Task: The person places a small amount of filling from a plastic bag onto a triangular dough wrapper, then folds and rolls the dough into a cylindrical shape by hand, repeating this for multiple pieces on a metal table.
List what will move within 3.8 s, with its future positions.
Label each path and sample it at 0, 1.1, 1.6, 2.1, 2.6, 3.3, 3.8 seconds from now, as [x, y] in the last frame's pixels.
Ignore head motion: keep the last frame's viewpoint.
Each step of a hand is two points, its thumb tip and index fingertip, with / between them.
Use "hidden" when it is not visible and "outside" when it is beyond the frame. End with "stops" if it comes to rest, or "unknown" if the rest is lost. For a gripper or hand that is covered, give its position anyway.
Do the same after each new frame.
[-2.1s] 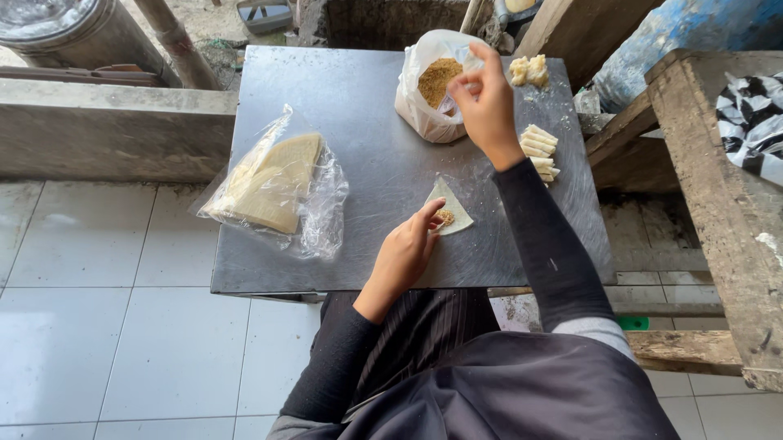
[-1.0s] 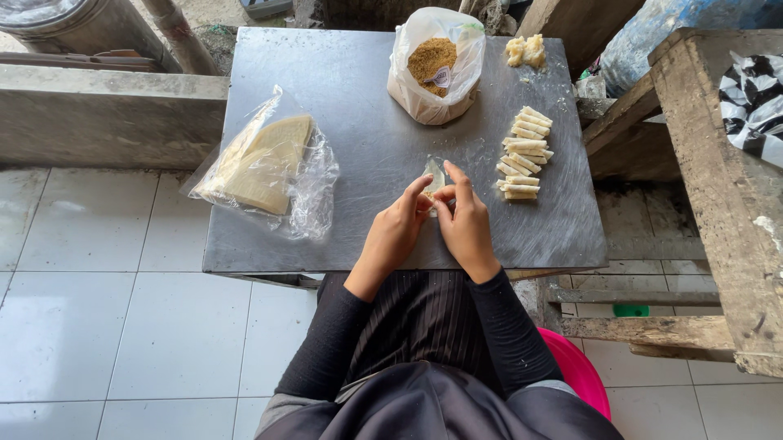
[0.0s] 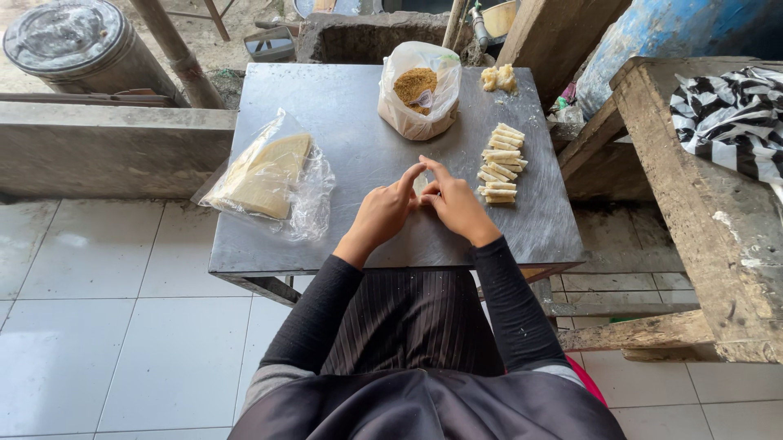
left hand: [418, 203]/[418, 164] [416, 200]/[415, 170] [424, 192]/[400, 170] [413, 192]/[416, 168] [414, 186]/[406, 165] [412, 180]/[415, 165] [412, 187]/[414, 162]

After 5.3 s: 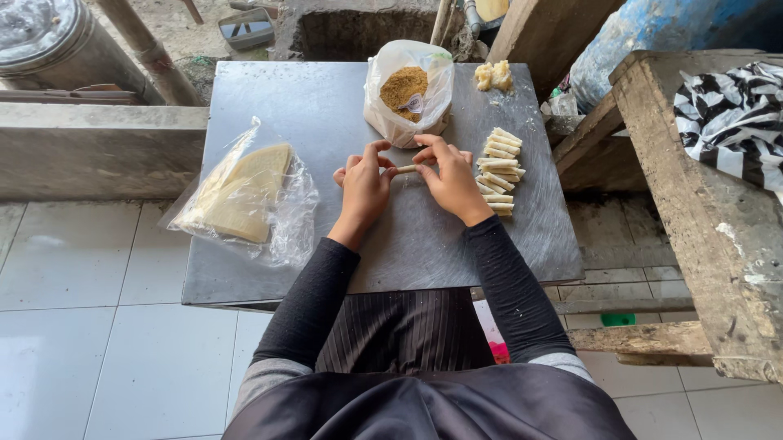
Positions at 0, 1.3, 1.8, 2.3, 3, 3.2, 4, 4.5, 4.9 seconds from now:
clear plastic bag of wrappers: [247, 196] [247, 196] [247, 196] [285, 239] [283, 239] [267, 247] [267, 229] [262, 229] [268, 222]
left hand: [393, 169]/[388, 145] [291, 172]/[255, 165] [275, 213]/[247, 187] [414, 305]/[404, 288] [309, 295]/[308, 270] [218, 330]/[211, 310] [248, 303]/[237, 294] [266, 309]/[239, 305] [290, 326]/[278, 329]
right hand: [417, 168]/[417, 139] [508, 178]/[523, 152] [518, 177]/[539, 156] [504, 190]/[525, 167] [499, 192]/[519, 171] [499, 192]/[518, 169] [500, 192]/[511, 175] [497, 192]/[510, 177] [495, 187]/[506, 176]

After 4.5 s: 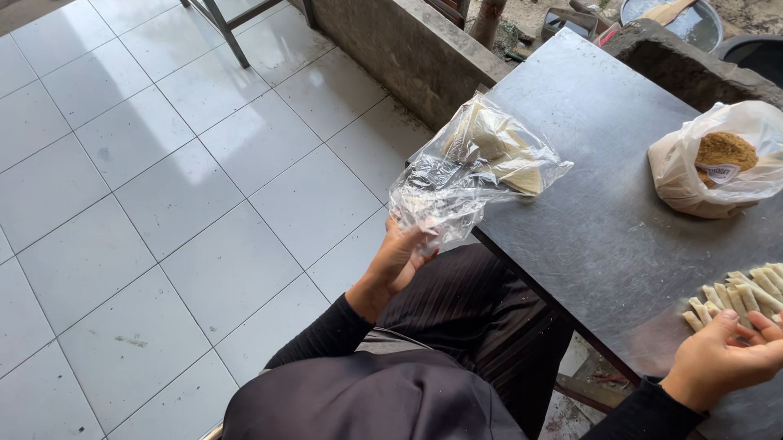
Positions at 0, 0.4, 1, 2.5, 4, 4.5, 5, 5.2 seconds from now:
clear plastic bag of wrappers: [477, 165] [472, 167] [481, 166] [475, 182] [517, 175] stops
stack of triangular wrappers: hidden hidden hidden hidden [374, 271] [628, 264] [664, 198] [561, 238]
left hand: [426, 224]/[402, 206] [413, 256]/[401, 250] [436, 258]/[447, 245] [511, 190]/[511, 150] [361, 263]/[381, 246] [588, 242]/[610, 220] [603, 197]/[635, 185] [559, 223]/[588, 222]
right hand: [727, 321]/[768, 320] [726, 315]/[757, 315] [725, 314]/[779, 312] [718, 323]/[767, 321] stops

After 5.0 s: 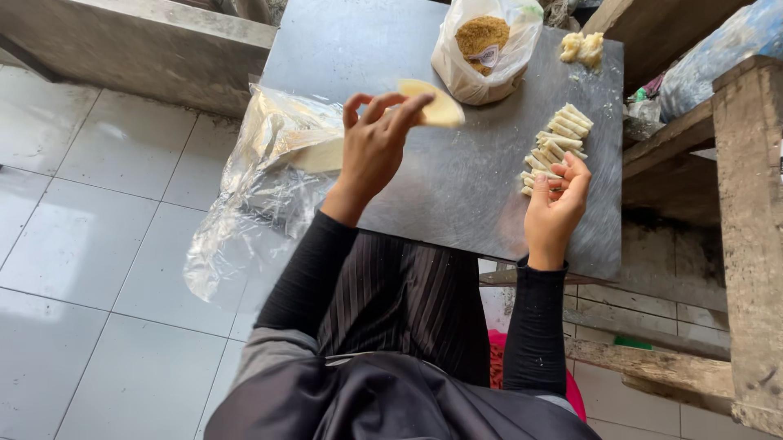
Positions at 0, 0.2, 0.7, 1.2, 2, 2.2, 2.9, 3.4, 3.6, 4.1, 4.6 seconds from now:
clear plastic bag of wrappers: [272, 171] [272, 171] [272, 171] [262, 130] [304, 110] stops
stack of triangular wrappers: [431, 104] [380, 180] stops
left hand: [409, 119]/[422, 97] [394, 157]/[414, 145] [281, 238]/[233, 181] [252, 161]/[219, 130] [315, 130]/[321, 85] [321, 141]/[320, 101] [333, 159]/[337, 119] [373, 128]/[351, 83] [395, 211]/[400, 177] [390, 188]/[392, 162] [439, 155]/[444, 140]
right hand: [539, 177]/[565, 157] [541, 174]/[568, 154] [543, 176]/[568, 154] [537, 175]/[562, 154] [533, 181]/[556, 159] [533, 179]/[556, 159] [532, 181]/[557, 160] [545, 179]/[580, 161] [542, 180]/[577, 161] stops

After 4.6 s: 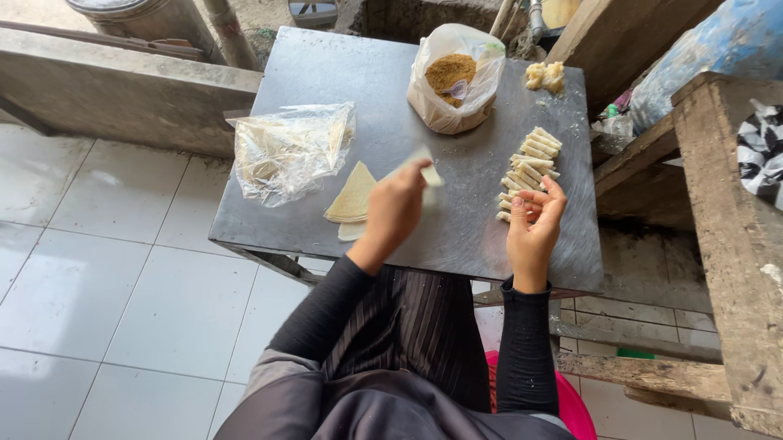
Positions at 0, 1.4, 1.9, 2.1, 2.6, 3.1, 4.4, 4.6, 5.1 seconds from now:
triangular dough wrapper: [426, 171] [441, 195] stops
small clear and purple plastic scoop: [456, 90] [456, 90] [456, 90] [456, 90] [456, 90] [451, 81] [474, 87] [469, 76] hidden
left hand: [422, 180]/[425, 167] [428, 216]/[435, 203] [425, 218]/[433, 203] stops
right hand: [516, 198]/[542, 178] [461, 184]/[438, 164] [456, 178]/[433, 162] [452, 179]/[437, 163] [488, 127]/[477, 99] [451, 79]/[447, 49] [486, 80]/[481, 58] [481, 76]/[472, 52] [466, 74]/[450, 56]

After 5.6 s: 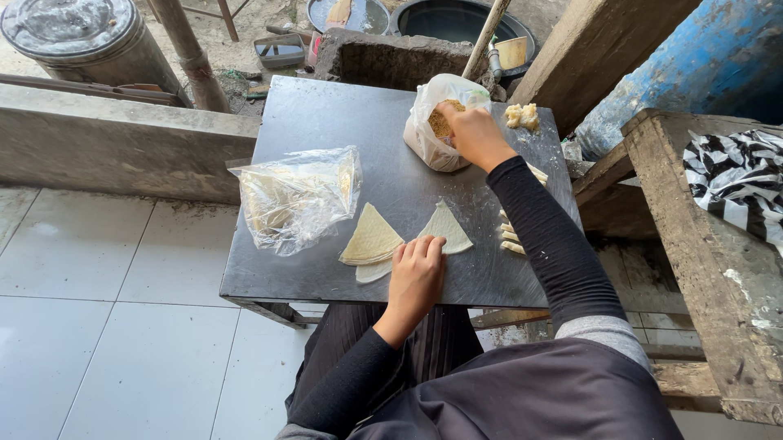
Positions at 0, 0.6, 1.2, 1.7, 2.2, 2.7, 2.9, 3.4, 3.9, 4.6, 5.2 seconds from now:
small clear and purple plastic scoop: hidden [464, 139] [447, 235] [448, 179] [449, 130] hidden hidden hidden hidden hidden hidden
left hand: [443, 255]/[442, 240] [425, 251]/[412, 222] [428, 250]/[412, 218] [427, 251]/[413, 219] [436, 239]/[434, 213] [445, 238]/[443, 210] [446, 237]/[444, 209] [446, 237]/[440, 210] [445, 240]/[442, 210] [443, 246]/[454, 230] [450, 242]/[451, 216]
right hand: [454, 133]/[439, 105] [472, 143]/[478, 104] [449, 227]/[433, 202] [469, 219]/[457, 202] [463, 114]/[459, 92] [486, 229]/[489, 205] [483, 244]/[485, 219] [481, 238]/[488, 213] [460, 231]/[469, 208] [460, 242]/[462, 209] [457, 236]/[460, 201]

